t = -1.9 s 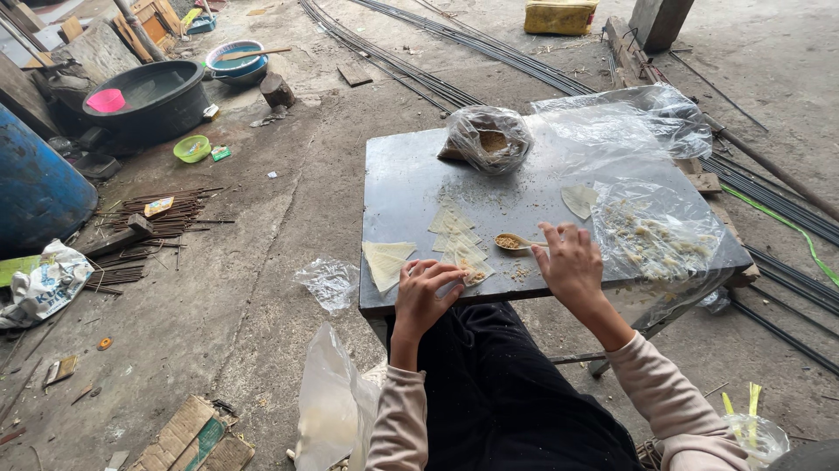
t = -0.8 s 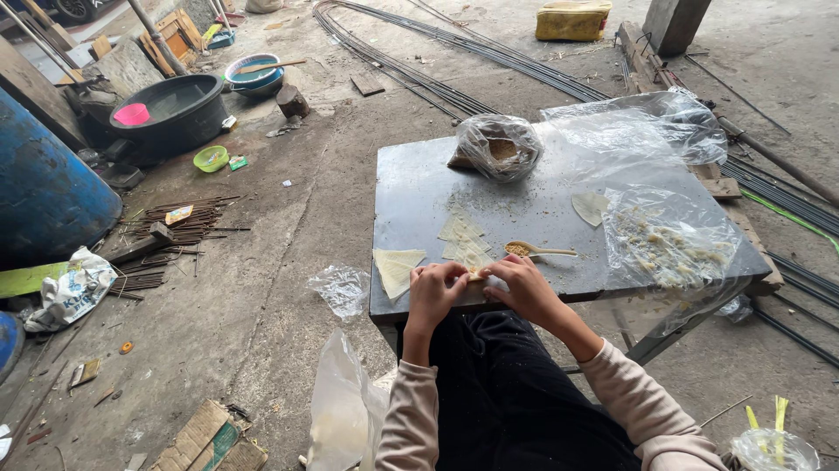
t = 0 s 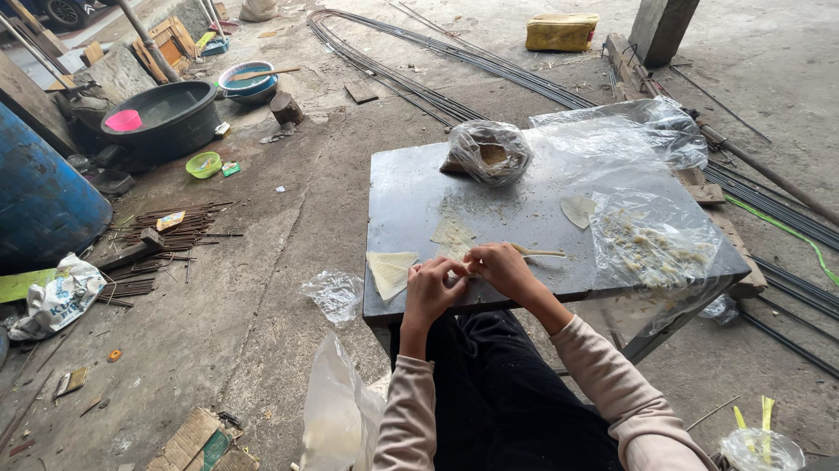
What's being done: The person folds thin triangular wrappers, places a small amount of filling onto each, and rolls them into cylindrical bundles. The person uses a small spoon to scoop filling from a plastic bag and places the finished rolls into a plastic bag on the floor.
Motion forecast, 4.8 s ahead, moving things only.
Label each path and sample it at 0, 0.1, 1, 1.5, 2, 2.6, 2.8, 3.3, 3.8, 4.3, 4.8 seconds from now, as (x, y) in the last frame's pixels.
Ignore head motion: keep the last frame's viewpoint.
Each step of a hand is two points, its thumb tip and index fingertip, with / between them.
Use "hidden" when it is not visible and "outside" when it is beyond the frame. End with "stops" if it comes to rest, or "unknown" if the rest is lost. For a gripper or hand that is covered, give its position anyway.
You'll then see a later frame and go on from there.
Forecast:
small wooden-colored spoon: (532, 253) (532, 253) (532, 253) (532, 253) (532, 253) (532, 253) (532, 253) (532, 253) (532, 253) (520, 254) (486, 254)
thin triangular wrapper: (465, 270) (466, 273) (459, 267) (456, 264) (460, 258) (455, 261) (456, 260) (455, 258) (501, 241) (547, 223) (547, 223)
thin triangular wrapper: (454, 251) (454, 251) (454, 251) (454, 251) (454, 251) (454, 251) (454, 251) (454, 251) (454, 251) (464, 265) (471, 269)
left hand: (464, 280)/(462, 275) (464, 280)/(460, 277) (462, 272)/(457, 267) (458, 265)/(452, 261) (460, 266)/(454, 259) (459, 265)/(452, 257) (458, 264)/(452, 254) (450, 264)/(451, 259) (459, 277)/(460, 268) (456, 274)/(457, 264) (456, 270)/(454, 264)
right hand: (469, 266)/(467, 262) (468, 277)/(466, 269) (467, 264)/(468, 266) (470, 264)/(465, 263) (465, 258)/(461, 252) (464, 258)/(465, 257) (463, 260)/(465, 255) (466, 259)/(457, 243) (478, 222)/(478, 213) (528, 257)/(537, 249) (493, 252)/(494, 250)

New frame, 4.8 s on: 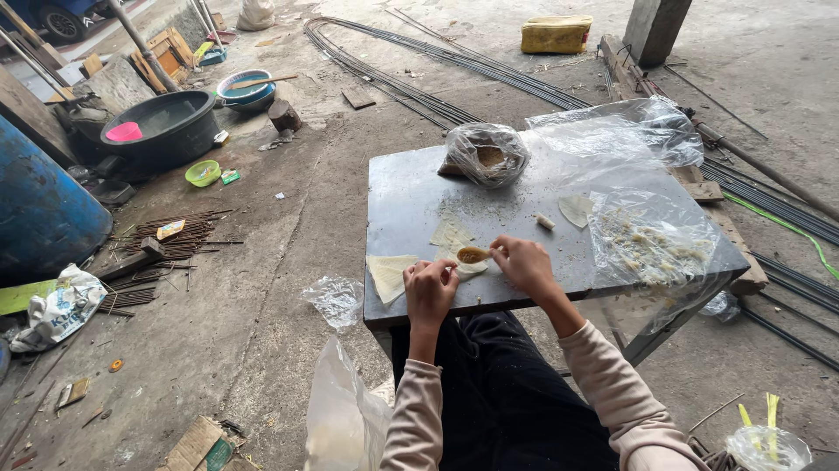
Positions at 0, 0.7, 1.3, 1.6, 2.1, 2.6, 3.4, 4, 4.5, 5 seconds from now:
small wooden-colored spoon: (484, 254) (476, 258) (474, 258) (482, 254) (498, 245) (513, 250) stops
right hand: (492, 253)/(492, 251) (486, 258)/(484, 252) (487, 257)/(484, 250) (492, 255)/(490, 251) (499, 260)/(496, 259) (482, 272)/(469, 251) (465, 270)/(465, 263) (465, 257)/(465, 252) (467, 254)/(468, 250) (458, 264)/(457, 255)

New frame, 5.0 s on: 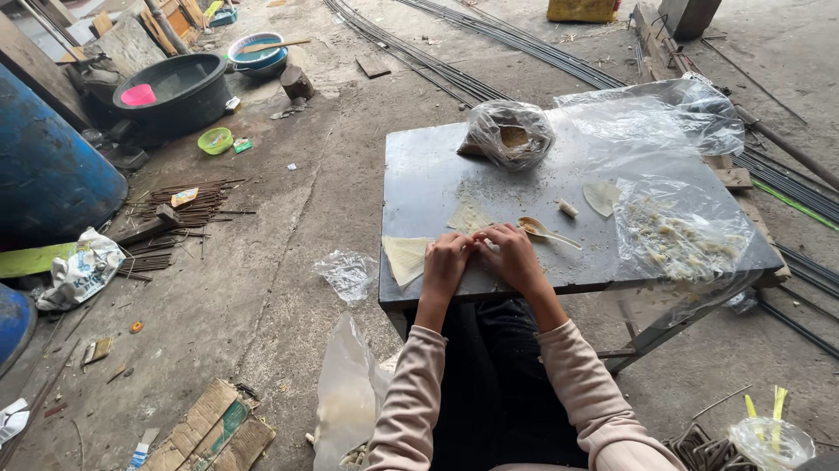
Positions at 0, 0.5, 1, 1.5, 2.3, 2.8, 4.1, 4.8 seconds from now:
thin triangular wrapper: (475, 243) (470, 244) (468, 244) (474, 245) (475, 238) (470, 237) (477, 187) (555, 198)
right hand: (477, 246)/(477, 236) (480, 243)/(479, 238) (475, 247)/(476, 236) (480, 240)/(482, 240) (478, 237)/(480, 235) (480, 233)/(478, 232) (477, 209)/(467, 181) (558, 197)/(571, 196)

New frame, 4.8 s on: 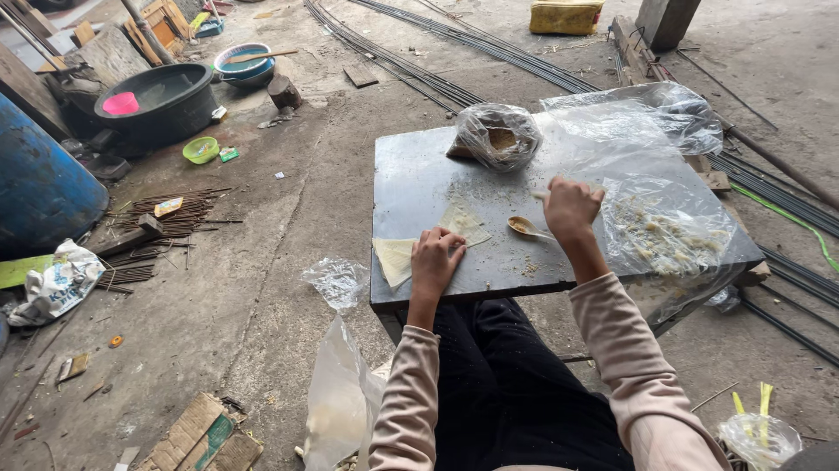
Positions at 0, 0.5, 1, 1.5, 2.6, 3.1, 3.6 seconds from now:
small wooden-colored spoon: (531, 230) (529, 233) (529, 207) (492, 128) (502, 155) (484, 261) (493, 250)
thin triangular wrapper: (471, 234) (467, 236) (461, 237) (447, 243) (453, 249) (462, 259) (464, 262)
left hand: (465, 249)/(461, 243) (460, 245)/(457, 240) (458, 243)/(455, 240) (455, 262)/(451, 259) (456, 276)/(454, 272) (458, 289)/(455, 284) (458, 290)/(455, 279)
right hand: (543, 199)/(555, 198) (537, 243)/(550, 232) (539, 209)/(548, 219) (506, 130)/(510, 127) (520, 158)/(512, 161) (497, 260)/(495, 255) (508, 260)/(507, 249)

